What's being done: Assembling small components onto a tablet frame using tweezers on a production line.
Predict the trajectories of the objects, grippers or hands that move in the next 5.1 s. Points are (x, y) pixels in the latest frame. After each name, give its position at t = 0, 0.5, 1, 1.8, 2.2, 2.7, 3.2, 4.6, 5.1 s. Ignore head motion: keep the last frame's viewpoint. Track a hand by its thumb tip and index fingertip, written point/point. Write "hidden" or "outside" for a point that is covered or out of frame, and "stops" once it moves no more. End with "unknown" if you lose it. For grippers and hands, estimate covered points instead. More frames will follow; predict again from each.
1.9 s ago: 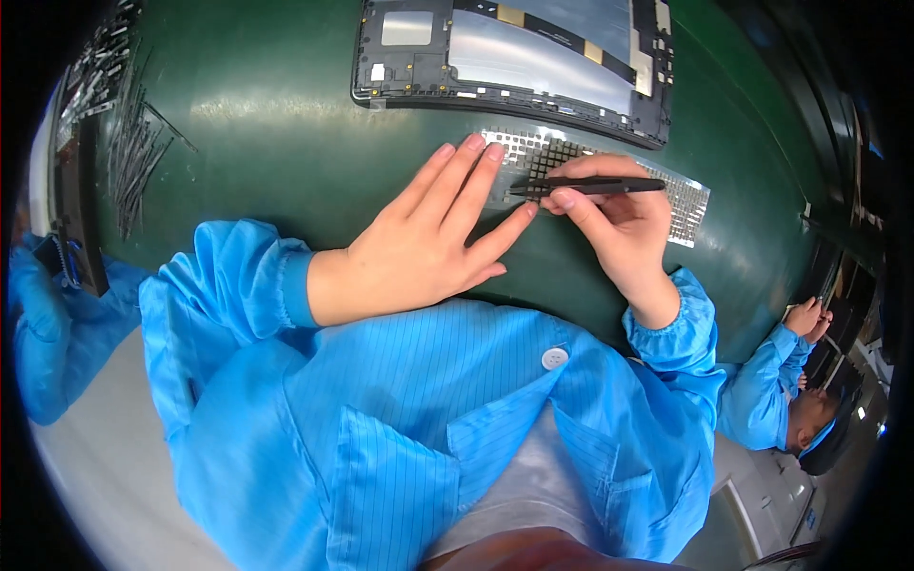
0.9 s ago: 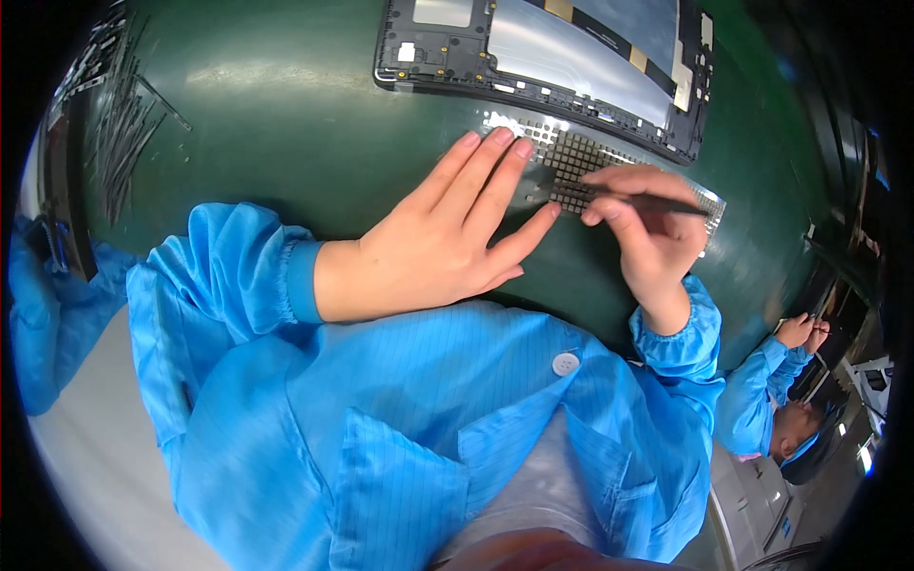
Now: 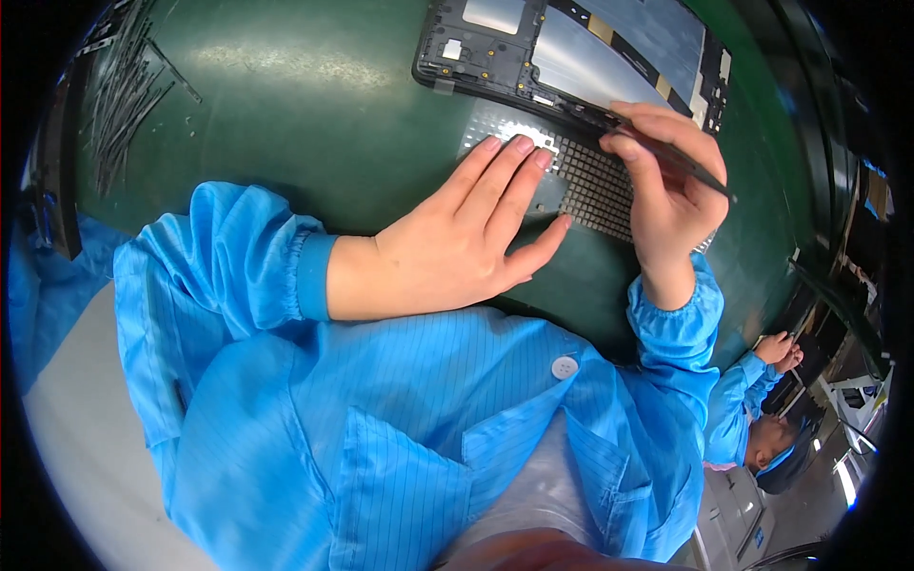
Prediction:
black tweezers: (668, 156) (617, 214) (636, 227) (674, 135) (639, 195) (636, 197) (718, 176) (634, 223) (728, 184)
right hand: (624, 141)/(647, 111) (593, 222)/(608, 194) (600, 229)/(617, 208) (643, 134)/(662, 107) (618, 197)/(634, 171) (606, 197)/(621, 175) (703, 172)/(715, 155) (606, 215)/(622, 195) (719, 181)/(729, 168)

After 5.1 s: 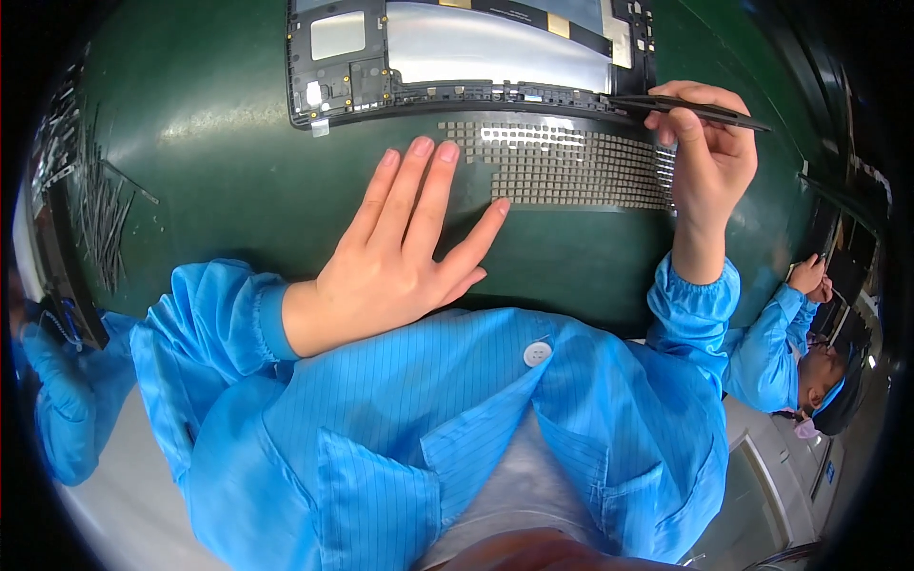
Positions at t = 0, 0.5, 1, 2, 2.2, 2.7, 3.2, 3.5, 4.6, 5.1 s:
black tweezers: (690, 110) (687, 122) (597, 161) outside outside outside (558, 484) (624, 541) (784, 130) (802, 190)
black and silver tablet frame: (474, 49) (474, 49) (474, 49) (474, 49) (474, 49) (474, 49) (474, 49) (482, 6) hidden hidden
left hand: (471, 267)/(503, 205) (471, 269)/(505, 205) (469, 272)/(505, 205) (474, 259)/(505, 211) (467, 247)/(496, 205) (469, 250)/(491, 208) (494, 203)/(542, 153) (617, 126)/(658, 107) unknown
right hand: (678, 109)/(685, 90) (671, 115)/(683, 93) (567, 174)/(575, 142) outside outside outside (529, 520)/(630, 423) outside/(680, 497) (751, 130)/(825, 126) (752, 210)/(821, 197)

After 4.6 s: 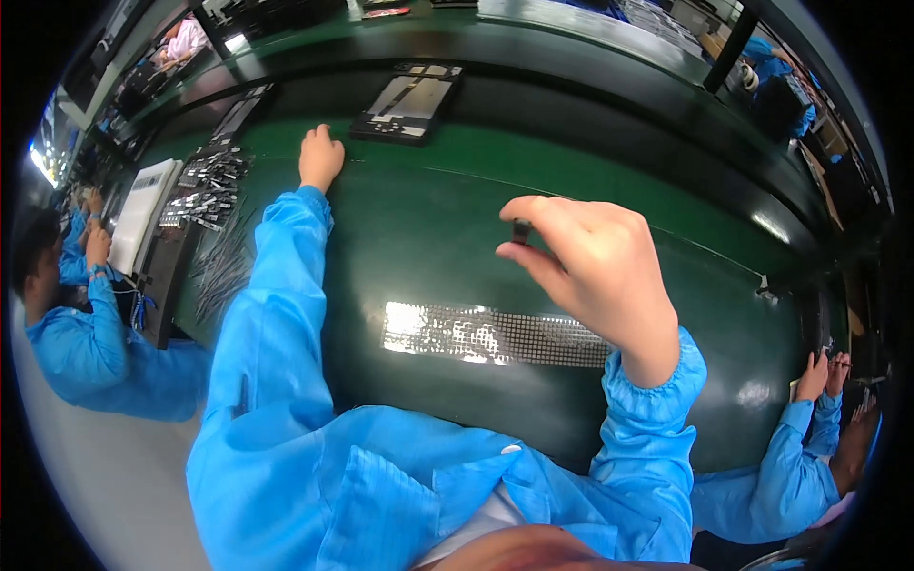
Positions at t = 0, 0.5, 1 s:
black tweezers: (520, 230) (520, 243) (522, 279)
left hand: (333, 139)/(329, 124) (325, 147)/(310, 126) (329, 146)/(313, 124)
right hand: (518, 242)/(524, 212) (512, 268)/(519, 237) (509, 293)/(521, 267)

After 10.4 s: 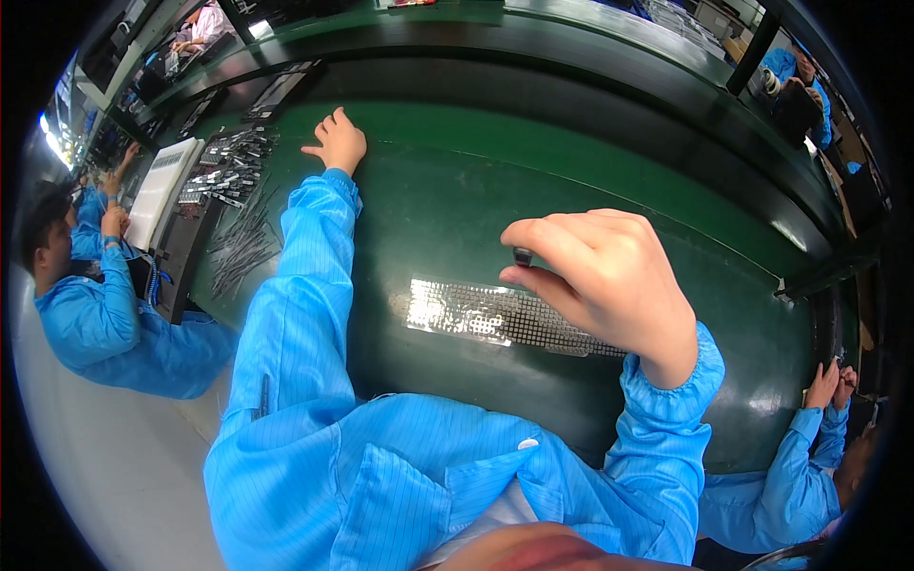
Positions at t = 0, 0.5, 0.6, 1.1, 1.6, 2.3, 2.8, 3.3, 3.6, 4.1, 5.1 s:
black tweezers: (523, 256) (521, 256) (521, 255) (517, 256) (520, 255) (517, 259) (517, 264) (626, 240) (659, 234) (690, 227) (573, 276)
black and silver tablet frame: hidden hidden hidden hidden hidden (765, 338) (765, 338) (765, 338) (751, 342) (619, 228) (521, 235)
right hand: (521, 275)/(532, 249) (520, 276)/(534, 249) (520, 272)/(532, 250) (516, 274)/(531, 250) (519, 271)/(532, 248) (518, 277)/(529, 252) (519, 278)/(531, 256) (753, 204)/(756, 199) (794, 334)/(804, 338) (677, 219)/(696, 228) (561, 287)/(568, 263)

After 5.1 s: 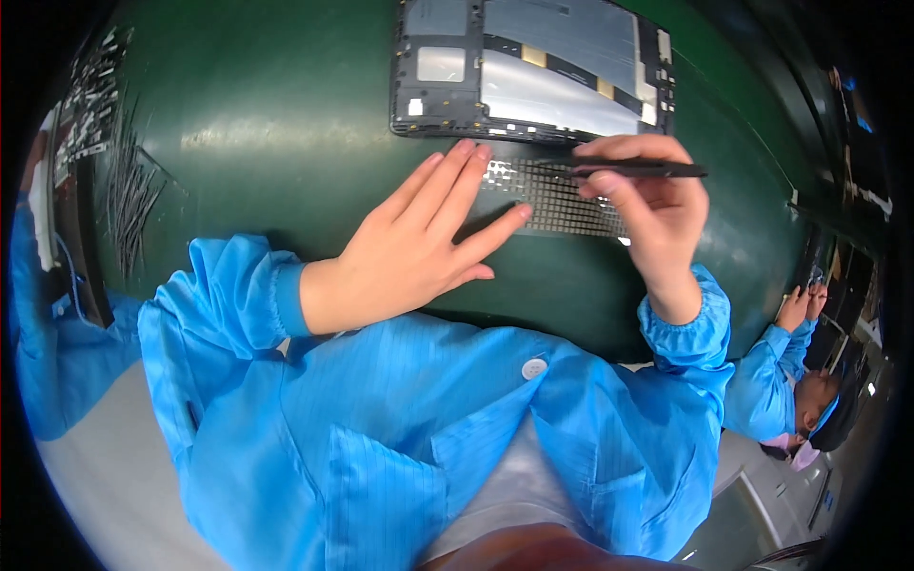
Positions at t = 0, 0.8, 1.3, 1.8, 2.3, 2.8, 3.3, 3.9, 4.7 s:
black tweezers: (623, 167) (579, 178) (619, 171) (606, 133) (588, 182) (589, 202) (629, 142) (589, 185) (690, 168)
right hand: (602, 179)/(615, 145) (553, 190)/(562, 159) (585, 175)/(598, 147) (582, 138)/(594, 110) (562, 194)/(572, 167) (558, 207)/(570, 188) (606, 144)/(623, 120) (561, 199)/(575, 172) (684, 166)/(696, 153)

